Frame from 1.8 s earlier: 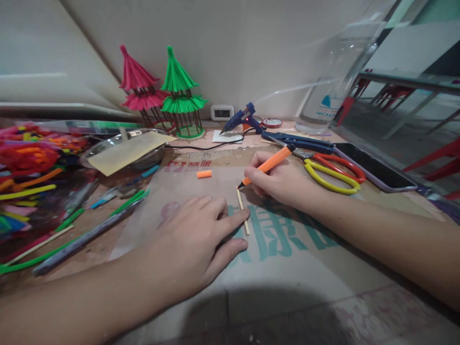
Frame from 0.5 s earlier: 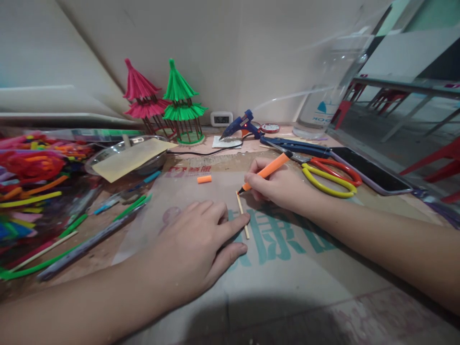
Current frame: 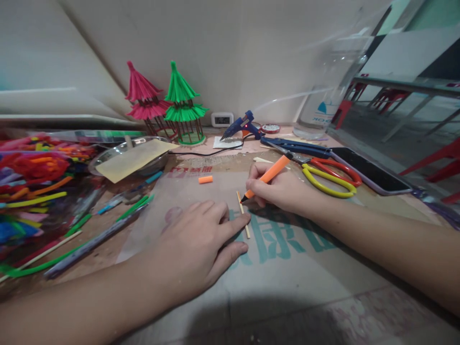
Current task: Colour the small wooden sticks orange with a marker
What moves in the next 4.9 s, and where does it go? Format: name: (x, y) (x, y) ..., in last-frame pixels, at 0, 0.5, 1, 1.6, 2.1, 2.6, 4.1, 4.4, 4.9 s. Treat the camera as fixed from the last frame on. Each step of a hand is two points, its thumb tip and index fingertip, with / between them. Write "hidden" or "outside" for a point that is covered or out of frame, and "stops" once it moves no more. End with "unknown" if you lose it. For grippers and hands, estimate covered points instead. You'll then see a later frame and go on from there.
right hand: (247, 188)/(253, 188) (248, 185)/(255, 188) (248, 184)/(256, 187) (247, 176)/(256, 182) (246, 186)/(255, 188) (245, 186)/(254, 188) (247, 194)/(256, 195) (247, 191)/(256, 193) (246, 186)/(255, 189)

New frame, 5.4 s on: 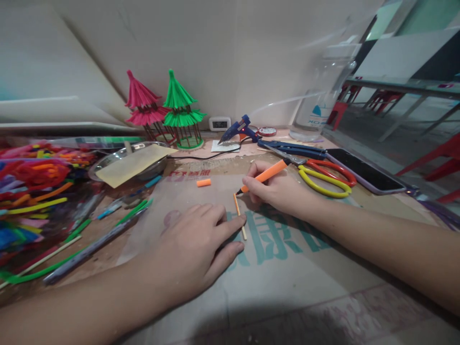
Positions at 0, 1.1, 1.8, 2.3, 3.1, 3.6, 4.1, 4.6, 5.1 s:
right hand: (242, 181)/(252, 186) (239, 182)/(249, 186) (238, 183)/(247, 188) (238, 182)/(248, 187) (240, 190)/(248, 194) (240, 191)/(249, 195) (240, 194)/(249, 197) (239, 189)/(248, 192) (239, 180)/(248, 186)

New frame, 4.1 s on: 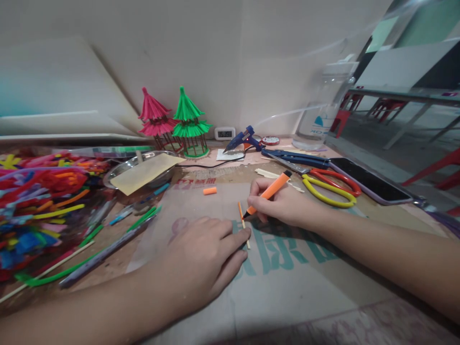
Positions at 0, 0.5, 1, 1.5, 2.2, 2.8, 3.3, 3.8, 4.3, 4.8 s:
orange marker: (267, 195) (266, 190) (265, 186) (264, 187) (266, 191) (266, 191) (267, 191) (265, 194) (265, 186) (263, 186)
right hand: (247, 203)/(255, 206) (246, 197)/(254, 201) (245, 189)/(254, 195) (244, 191)/(253, 197) (244, 198)/(254, 201) (246, 196)/(255, 201) (246, 197)/(255, 202) (244, 199)/(255, 203) (245, 190)/(254, 194) (243, 189)/(252, 193)

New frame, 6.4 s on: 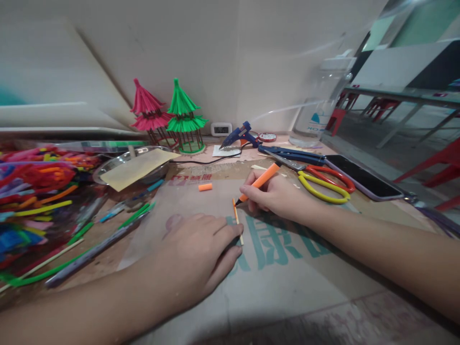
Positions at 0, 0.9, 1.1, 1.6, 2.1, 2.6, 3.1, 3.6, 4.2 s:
right hand: (238, 189)/(249, 194) (241, 198)/(250, 203) (241, 194)/(249, 198) (239, 198)/(248, 202) (240, 197)/(249, 201) (241, 183)/(248, 190) stops

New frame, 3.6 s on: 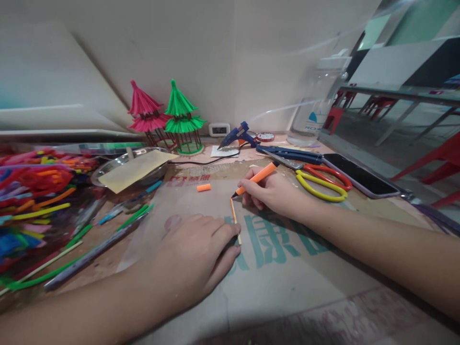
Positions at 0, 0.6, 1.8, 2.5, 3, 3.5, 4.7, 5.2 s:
orange marker: (255, 180) (255, 181) (254, 180) (255, 179) (256, 179) (255, 185) (254, 188) (259, 189)
right hand: (239, 183)/(246, 190) (239, 185)/(245, 194) (238, 182)/(244, 191) (238, 184)/(244, 191) (238, 183)/(241, 191) (238, 187)/(245, 194) (238, 192)/(247, 199) (239, 196)/(248, 198)

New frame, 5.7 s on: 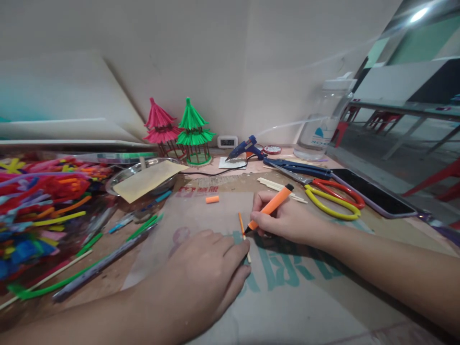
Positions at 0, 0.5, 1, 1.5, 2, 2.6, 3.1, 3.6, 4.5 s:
orange marker: (269, 209) (269, 208) (268, 209) (268, 202) (267, 200) (265, 200) (265, 196) (264, 194) (265, 199)
right hand: (249, 219)/(259, 219) (249, 218)/(260, 218) (248, 219)/(258, 219) (248, 210)/(257, 211) (248, 207)/(256, 209) (246, 207)/(254, 210) (247, 201)/(255, 205) (245, 199)/(252, 204) (246, 204)/(254, 207)

